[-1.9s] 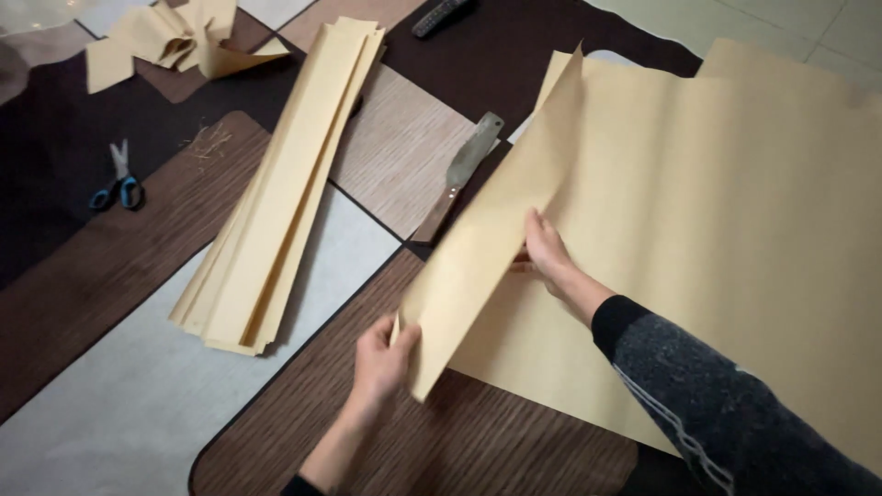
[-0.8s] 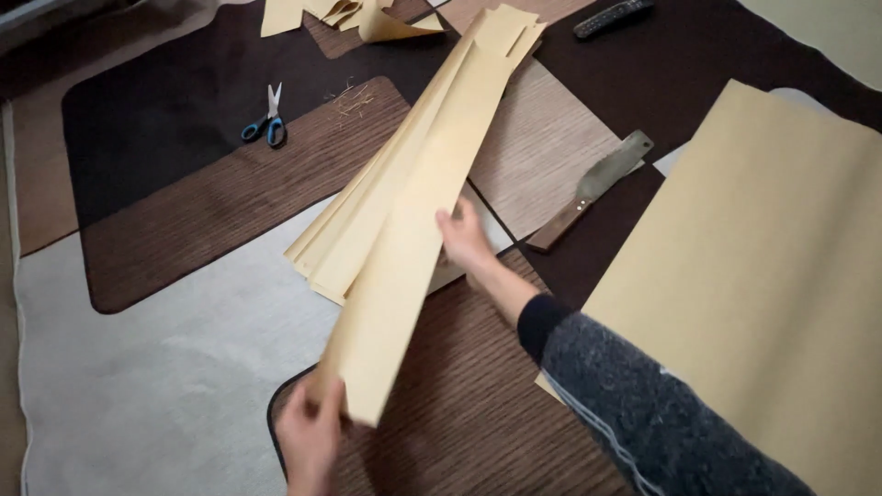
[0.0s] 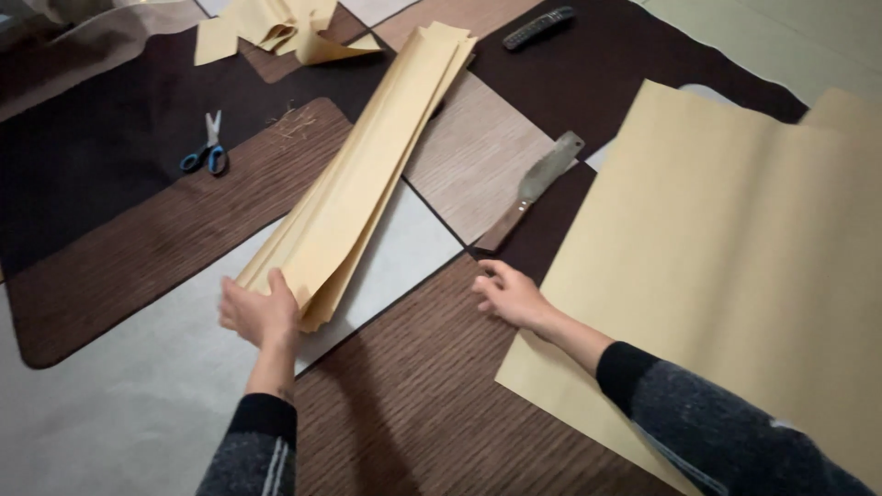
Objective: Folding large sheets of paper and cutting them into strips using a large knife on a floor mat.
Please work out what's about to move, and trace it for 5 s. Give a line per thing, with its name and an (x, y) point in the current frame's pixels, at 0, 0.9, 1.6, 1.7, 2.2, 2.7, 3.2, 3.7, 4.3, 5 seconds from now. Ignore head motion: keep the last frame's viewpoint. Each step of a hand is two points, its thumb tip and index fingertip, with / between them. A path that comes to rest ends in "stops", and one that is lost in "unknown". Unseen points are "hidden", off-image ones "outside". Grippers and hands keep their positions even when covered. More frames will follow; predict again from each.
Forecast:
long folded tan paper strip: (369, 168) (413, 223) stops
large tan paper sheet: (737, 296) (829, 318) (794, 301) (790, 304) (773, 307) (745, 314) (746, 322) (740, 327) stops
left hand: (278, 273)/(228, 279) (532, 371)/(523, 327) (538, 386)/(544, 339) (544, 392)/(555, 345) (548, 363)/(550, 325) (542, 374)/(562, 340) (545, 387)/(563, 345) stops
right hand: (480, 279)/(483, 265) (615, 371)/(630, 328) (579, 332)/(584, 333) (577, 311)/(581, 325) (581, 331)/(589, 340) (595, 342)/(603, 346) (603, 344)/(611, 348) (606, 345)/(615, 350) stops

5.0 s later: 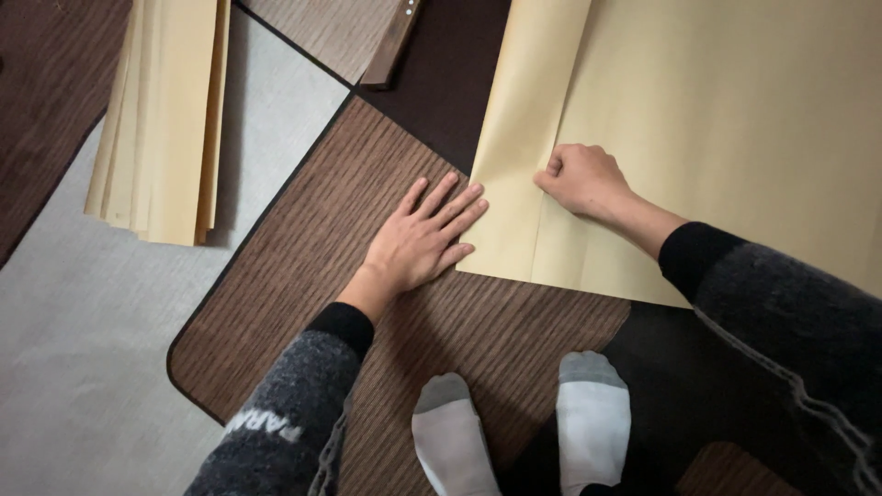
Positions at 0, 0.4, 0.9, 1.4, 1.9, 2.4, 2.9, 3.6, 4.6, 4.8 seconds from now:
large tan paper sheet: (686, 128) (688, 123) (684, 121) (677, 123) (671, 124) (681, 125) (668, 125) (665, 143) (673, 120) (677, 108)
left hand: (473, 249)/(485, 200) (466, 260)/(477, 213) (464, 262)/(473, 219) (464, 263)/(473, 219) (464, 264)/(474, 219) (455, 275)/(466, 228) (454, 262)/(466, 221) (433, 294)/(461, 264) (451, 230)/(465, 203) (459, 237)/(464, 194)
right hand: (542, 182)/(552, 188) (543, 182)/(552, 188) (472, 248)/(460, 208) (470, 224)/(462, 185) (472, 232)/(466, 193) (460, 246)/(458, 200) (473, 202)/(466, 165) (476, 201)/(467, 170) (473, 197)/(464, 166) (469, 198)/(461, 170)

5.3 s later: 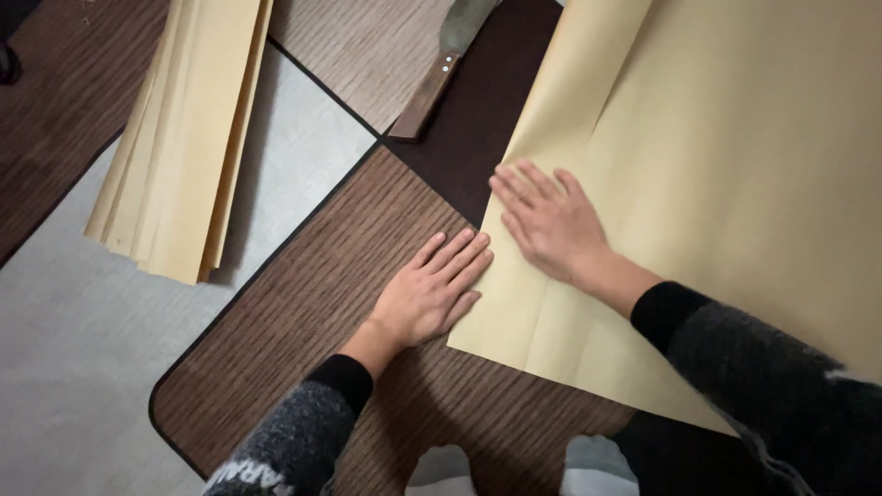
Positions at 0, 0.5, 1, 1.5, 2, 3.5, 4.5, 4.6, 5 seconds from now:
large tan paper sheet: (696, 186) (691, 181) (704, 174) (693, 164) (683, 162) (719, 68) (721, 54) (720, 49) (726, 34)
left hand: (480, 294)/(492, 250) (477, 293)/(491, 250) (477, 291)/(491, 247) (474, 289)/(487, 244) (471, 285)/(485, 241) (510, 156)/(516, 107) stops
right hand: (504, 216)/(492, 181) (504, 184)/(502, 143) (497, 224)/(487, 184) (504, 155)/(506, 115) (509, 106)/(514, 64) (517, 16)/outside (520, 8)/outside outside outside

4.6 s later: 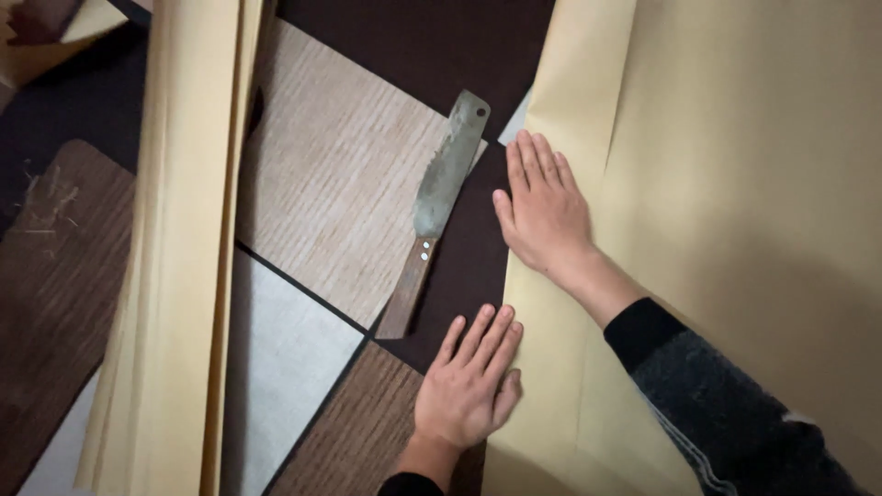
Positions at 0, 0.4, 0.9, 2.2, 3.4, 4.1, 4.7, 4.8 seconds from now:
large tan paper sheet: (710, 273) (712, 260) (715, 251) (709, 238) (739, 304) (735, 340) (716, 317) (699, 313)
left hand: (516, 372)/(516, 321) (514, 369)/(516, 319) (513, 369)/(512, 318) (509, 374)/(511, 321) (515, 378)/(520, 325) outside/(483, 487) outside/(467, 483) outside/(466, 493)
right hand: (499, 194)/(518, 143) (504, 145)/(522, 98) (508, 107)/(526, 59) (522, 52)/(531, 4) (519, 312)/(519, 263) (508, 324)/(511, 267) (516, 385)/(512, 333) (515, 383)/(511, 331)

